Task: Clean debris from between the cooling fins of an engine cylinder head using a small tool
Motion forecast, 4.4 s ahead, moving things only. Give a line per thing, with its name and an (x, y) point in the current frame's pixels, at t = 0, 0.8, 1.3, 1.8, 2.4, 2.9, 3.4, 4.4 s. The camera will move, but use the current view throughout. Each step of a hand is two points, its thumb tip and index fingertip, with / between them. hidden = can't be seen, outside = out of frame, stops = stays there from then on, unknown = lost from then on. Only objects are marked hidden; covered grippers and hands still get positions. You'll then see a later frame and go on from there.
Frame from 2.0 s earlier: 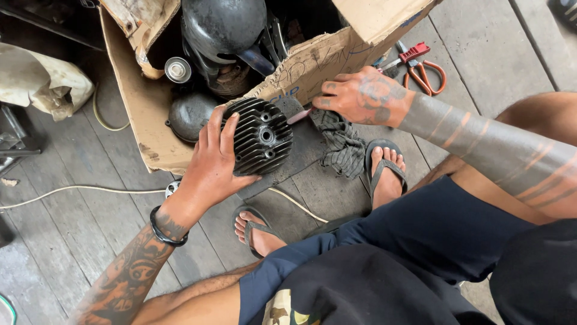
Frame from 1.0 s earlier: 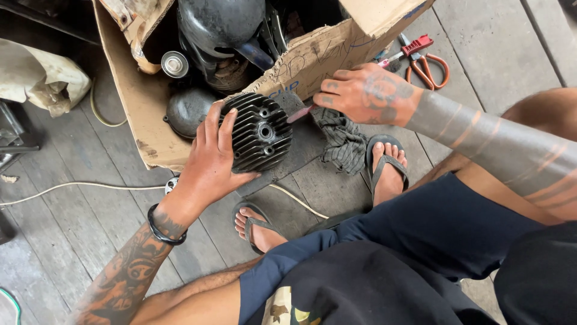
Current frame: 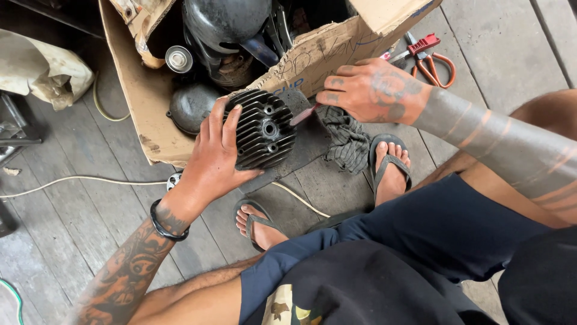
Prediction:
small red-handled brush: (341, 88) (339, 87) (341, 92) (344, 100) (341, 103) (348, 101) (351, 101) (355, 86)
right hand: (345, 96)/(324, 90) (343, 95)/(323, 87) (345, 97)/(324, 91) (337, 102)/(338, 103) (340, 106)/(326, 99) (351, 112)/(325, 103) (352, 110)/(339, 107) (362, 100)/(334, 92)

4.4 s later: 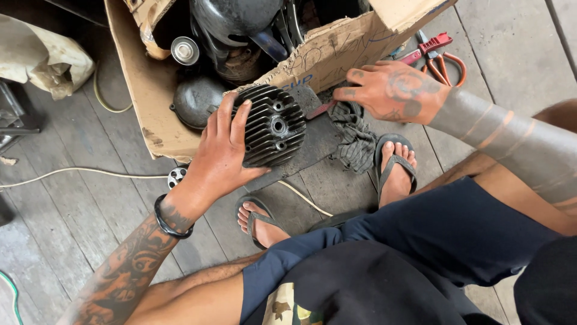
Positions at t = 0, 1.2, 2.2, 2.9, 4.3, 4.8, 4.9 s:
small red-handled brush: (362, 85) (363, 85) (328, 100) (296, 107) (298, 54) (289, 110) (305, 55)
left hand: (262, 169)/(246, 102) (263, 170)/(248, 100) (265, 166)/(245, 99) (267, 167)/(250, 98) (261, 157)/(245, 93) stops
right hand: (369, 99)/(341, 90) (359, 97)/(343, 89) (314, 113)/(312, 105) (287, 120)/(286, 105) (282, 81)/(288, 73) (275, 122)/(282, 112) (286, 91)/(290, 79)

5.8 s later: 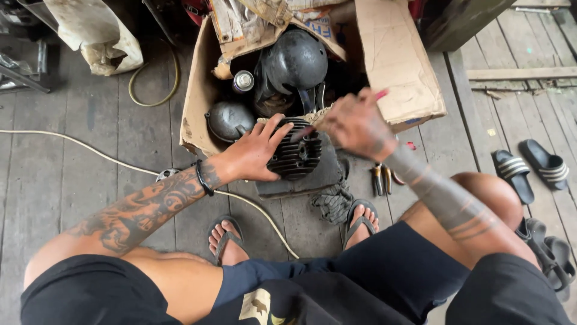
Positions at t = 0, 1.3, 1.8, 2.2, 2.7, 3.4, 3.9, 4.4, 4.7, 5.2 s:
small red-handled brush: (340, 116) (348, 117) (341, 123) (338, 128) (344, 117) (332, 136) (347, 115) (331, 142) (333, 142) (364, 114)
right hand: (320, 130)/(326, 124) (329, 129)/(333, 125) (323, 136)/(328, 133) (322, 138)/(328, 133) (322, 132)/(329, 130) (317, 142)/(324, 137) (324, 129)/(331, 123) (316, 148)/(319, 140) (323, 147)/(320, 137) (342, 124)/(345, 122)

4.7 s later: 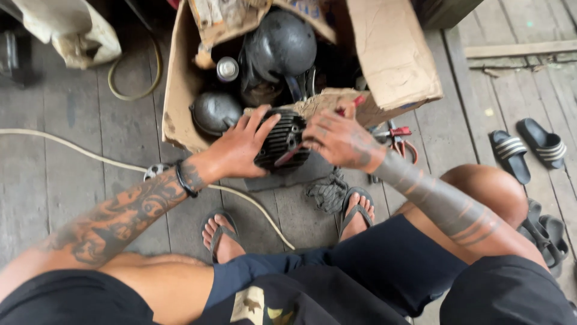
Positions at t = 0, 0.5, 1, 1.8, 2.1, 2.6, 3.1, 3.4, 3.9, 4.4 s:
black finned cylinder head: (281, 140) (281, 140) (282, 142) (285, 128) (289, 129) (289, 127) (286, 132) (279, 131) stops
small red-handled brush: (320, 132) (353, 99) (330, 135) (375, 117) (351, 130) (340, 135) (358, 103) (330, 97) (329, 94) (327, 106)
left hand: (265, 167)/(276, 113) (263, 170)/(277, 115) (266, 170)/(278, 116) (275, 167)/(272, 114) (270, 166)/(274, 114) (265, 163)/(273, 113) (271, 168)/(272, 118) (275, 165)/(267, 121) stops
right hand: (310, 137)/(307, 127) (329, 111)/(332, 109) (312, 144)/(317, 144) (359, 124)/(363, 122) (330, 136)/(336, 135) (322, 137)/(325, 143) (335, 107)/(339, 108) (306, 109)/(311, 107) (308, 109)/(314, 107) (312, 116)/(313, 112)

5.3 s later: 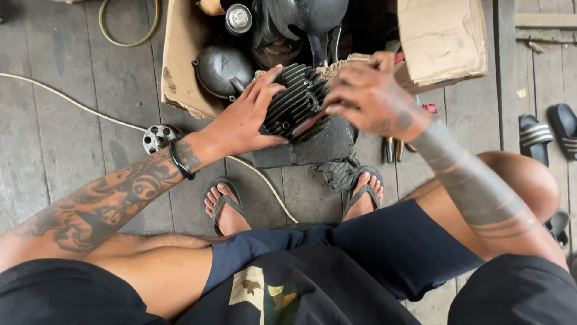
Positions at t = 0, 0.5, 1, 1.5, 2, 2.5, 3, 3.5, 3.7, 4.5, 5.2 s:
black finned cylinder head: (291, 102) (296, 117) (284, 106) (287, 116) (282, 108) (281, 101) (275, 111) (272, 127) (279, 130) stops
small red-handled brush: (348, 96) (415, 58) (429, 52) (427, 50) (426, 56) (415, 64) (337, 145) (308, 186) (306, 190) (304, 198) (302, 195)
left hand: (284, 141)/(282, 90) (300, 100)/(300, 65) (311, 96)/(317, 79) (292, 92)/(283, 77) (280, 95)/(255, 88) (266, 121)/(245, 79) (248, 144)/(260, 79) (265, 168)/(291, 104) (268, 171)/(297, 115) (271, 169)/(300, 123) (271, 168)/(299, 123)
right hand: (332, 106)/(333, 102) (392, 62)/(393, 62) (405, 57)/(408, 55) (402, 55)/(407, 53) (405, 62)/(407, 58) (391, 65)/(396, 65) (333, 146)/(336, 143) (307, 186)/(304, 186) (306, 192)/(304, 189) (303, 201)/(302, 194) (302, 199)/(302, 192)

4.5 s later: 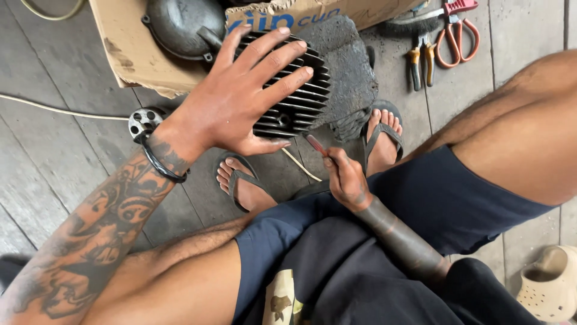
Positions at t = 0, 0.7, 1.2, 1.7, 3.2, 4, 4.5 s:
black finned cylinder head: (282, 86) (280, 85) (283, 78) (281, 85) (286, 73) (298, 90) (295, 85)
small red-handled brush: (328, 157) (325, 155) (322, 156) (313, 155) (340, 159) (333, 169) (321, 163)
left hand: (283, 141)/(311, 70) (283, 139)/(309, 69) (294, 133)/(313, 65) (294, 110)/(310, 65) (311, 77)/(304, 35) (309, 77)/(283, 37) (307, 71)/(280, 34)
right hand: (328, 161)/(325, 153) (326, 160)/(325, 152) (322, 163)/(320, 155) (313, 159)/(313, 151) (339, 162)/(338, 155) (332, 173)/(329, 165) (321, 168)/(318, 162)

